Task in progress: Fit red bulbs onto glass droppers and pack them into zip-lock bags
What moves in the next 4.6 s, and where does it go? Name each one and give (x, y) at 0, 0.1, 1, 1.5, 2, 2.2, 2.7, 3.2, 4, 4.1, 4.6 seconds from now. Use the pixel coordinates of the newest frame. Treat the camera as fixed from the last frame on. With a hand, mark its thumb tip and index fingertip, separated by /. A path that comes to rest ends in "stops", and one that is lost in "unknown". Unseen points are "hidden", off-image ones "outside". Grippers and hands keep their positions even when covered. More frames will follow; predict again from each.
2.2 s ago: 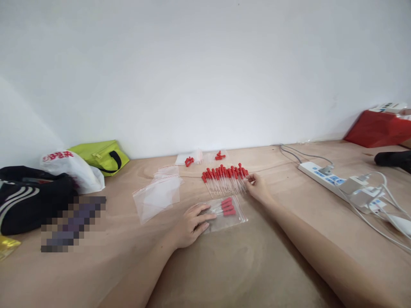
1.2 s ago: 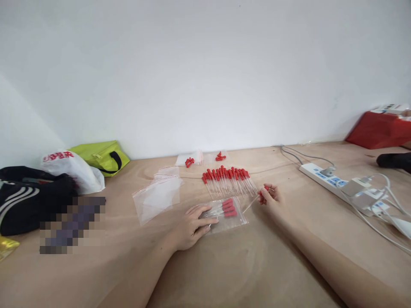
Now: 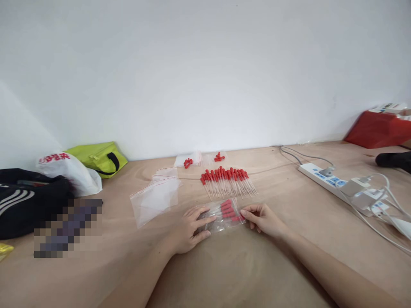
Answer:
clear zip-lock bag: (222, 215) (221, 215) (215, 222) (198, 220) (192, 202) (187, 191) stops
clear zip-lock bag: (151, 203) (151, 203) (151, 203) (151, 203) (151, 203) (151, 203) (153, 200) (147, 204) (215, 224) stops
left hand: (208, 233)/(217, 219) (208, 233)/(217, 220) (211, 233)/(215, 215) (186, 218)/(196, 215) (195, 210)/(198, 203) (188, 200)/(193, 195) (151, 197)/(131, 194) (149, 201)/(140, 191) (216, 236)/(218, 215) stops
right hand: (239, 215)/(241, 219) (237, 218)/(238, 218) (234, 232)/(228, 210) (236, 216)/(235, 214) (234, 219)/(234, 217) (234, 220)/(234, 217) (234, 221)/(234, 219) (234, 221)/(234, 218) (234, 230)/(228, 222) (234, 231)/(228, 221) (235, 259)/(221, 232)

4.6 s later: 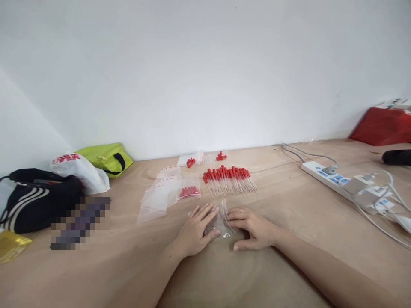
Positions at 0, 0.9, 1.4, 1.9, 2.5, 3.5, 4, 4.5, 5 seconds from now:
clear zip-lock bag: (218, 220) (223, 218) stops
glass dropper with red bulb: hidden hidden (245, 179) (252, 195) (235, 209) (226, 217) (226, 217) (226, 217) hidden
glass dropper with red bulb: hidden hidden hidden hidden hidden (240, 179) (255, 190) (238, 205) (231, 216)
left hand: (219, 232)/(220, 209) (212, 225)/(215, 212) (213, 237)/(216, 214) (213, 236)/(216, 215) (213, 232)/(212, 212) (210, 226)/(209, 221) (210, 226)/(205, 224) (210, 227)/(208, 222) (210, 226)/(211, 216)
right hand: (236, 254)/(222, 228) (239, 181)/(240, 177) (233, 177)/(235, 170) (249, 192)/(261, 176) (241, 206)/(242, 200) (239, 180)/(237, 176) (253, 186)/(258, 174) (246, 195)/(247, 195) (235, 212)/(238, 215)

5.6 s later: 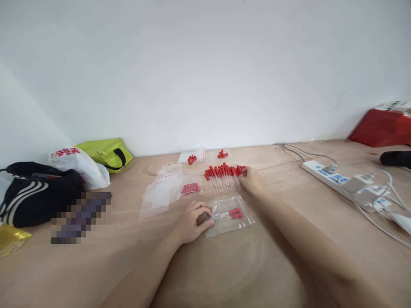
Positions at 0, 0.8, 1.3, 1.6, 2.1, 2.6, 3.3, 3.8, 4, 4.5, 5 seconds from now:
glass dropper with red bulb: (245, 178) (255, 191) (238, 203) (231, 210) (228, 208) (228, 208) hidden hidden hidden hidden hidden
glass dropper with red bulb: hidden hidden hidden hidden (253, 179) (252, 184) (240, 202) (227, 205) stops
left hand: (213, 222)/(212, 218) (213, 224)/(210, 219) (213, 224)/(213, 210) (213, 223)/(213, 211) (214, 225)/(214, 213) (214, 225)/(216, 214) (214, 225)/(215, 210) stops
right hand: (243, 177)/(241, 175) (252, 186)/(261, 174) (241, 201)/(244, 199) (235, 207)/(238, 209) (250, 178)/(250, 175) (250, 183)/(255, 171) (244, 195)/(246, 195) (238, 203)/(233, 203) (240, 201)/(235, 202) (248, 192)/(245, 192) (244, 175)/(246, 173)

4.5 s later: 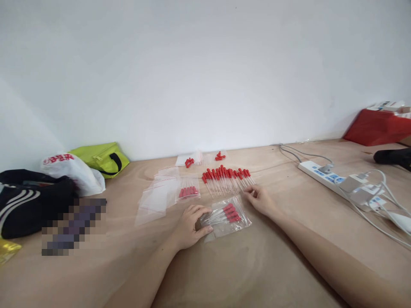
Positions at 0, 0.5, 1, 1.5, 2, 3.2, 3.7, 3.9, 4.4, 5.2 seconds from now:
clear zip-lock bag: (225, 218) (225, 219) (225, 220) (226, 219) (226, 219) (226, 220) (226, 223) (223, 212) (207, 215) (192, 189)
glass dropper with red bulb: hidden (245, 179) (256, 196) (253, 201) (251, 203) (224, 217) hidden hidden hidden hidden
left hand: (212, 228)/(213, 213) (211, 229)/(212, 215) (210, 229)/(220, 224) (211, 229)/(220, 222) (211, 229)/(221, 221) (212, 233)/(219, 218) (211, 231)/(217, 214) (204, 213)/(202, 198) (207, 207)/(197, 200) (161, 195)/(148, 196)
right hand: (246, 194)/(244, 195) (242, 177)/(244, 175) (252, 192)/(265, 175) (250, 197)/(257, 186) (250, 196)/(254, 190) (238, 203)/(238, 202) (232, 206)/(236, 209) (236, 198)/(238, 204) (224, 218)/(228, 220) (232, 218)/(224, 209)

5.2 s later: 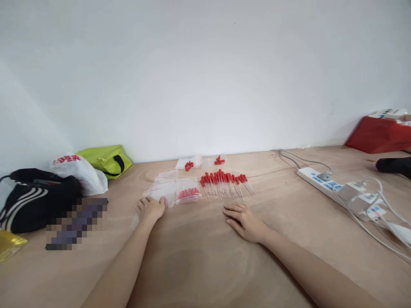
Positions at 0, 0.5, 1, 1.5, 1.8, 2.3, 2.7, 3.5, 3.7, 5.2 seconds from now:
clear zip-lock bag: (149, 208) (192, 207) (216, 221) stops
glass dropper with red bulb: hidden hidden (249, 185) (247, 185) (247, 199) (240, 201) (228, 213) (215, 221) stops
glass dropper with red bulb: hidden hidden hidden (251, 176) (257, 184) (272, 190) (272, 190) (283, 202) (279, 200) (221, 215)
left hand: (160, 197)/(148, 197) (196, 212)/(203, 201) (216, 235)/(223, 220) (216, 237)/(222, 221) (216, 236)/(222, 221) (216, 236)/(221, 220) (216, 237)/(221, 215) (207, 225)/(212, 221) (206, 230)/(213, 220) (209, 229)/(212, 211)
right hand: (228, 222)/(220, 213) (232, 212)/(227, 212) (247, 182)/(251, 181) (250, 180)/(252, 174) (243, 199)/(256, 184) (241, 197)/(247, 190) (231, 212)/(235, 210) (287, 197)/(282, 194) (284, 200)/(283, 202) (233, 214)/(232, 215)

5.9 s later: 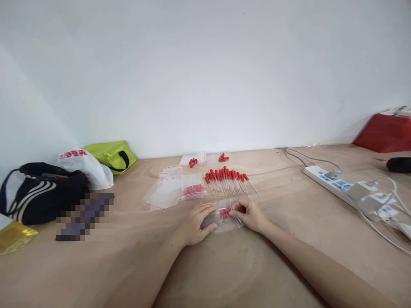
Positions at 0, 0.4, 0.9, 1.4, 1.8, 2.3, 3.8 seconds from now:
glass dropper with red bulb: (250, 183) (250, 183) (262, 182) (255, 196) (236, 206) (226, 209) (225, 212)
glass dropper with red bulb: hidden hidden (244, 186) (244, 186) (244, 186) (244, 186) (256, 194)
left hand: (215, 226)/(218, 209) (213, 223)/(217, 210) (209, 223)/(215, 212) (214, 226)/(219, 214) (217, 228)/(219, 208) (217, 228)/(219, 209) (216, 227)/(218, 218)
right hand: (230, 213)/(233, 215) (251, 186)/(252, 183) (259, 187)/(264, 177) (248, 196)/(263, 185) (244, 198)/(244, 198) (235, 205)/(236, 206) (252, 194)/(266, 182)

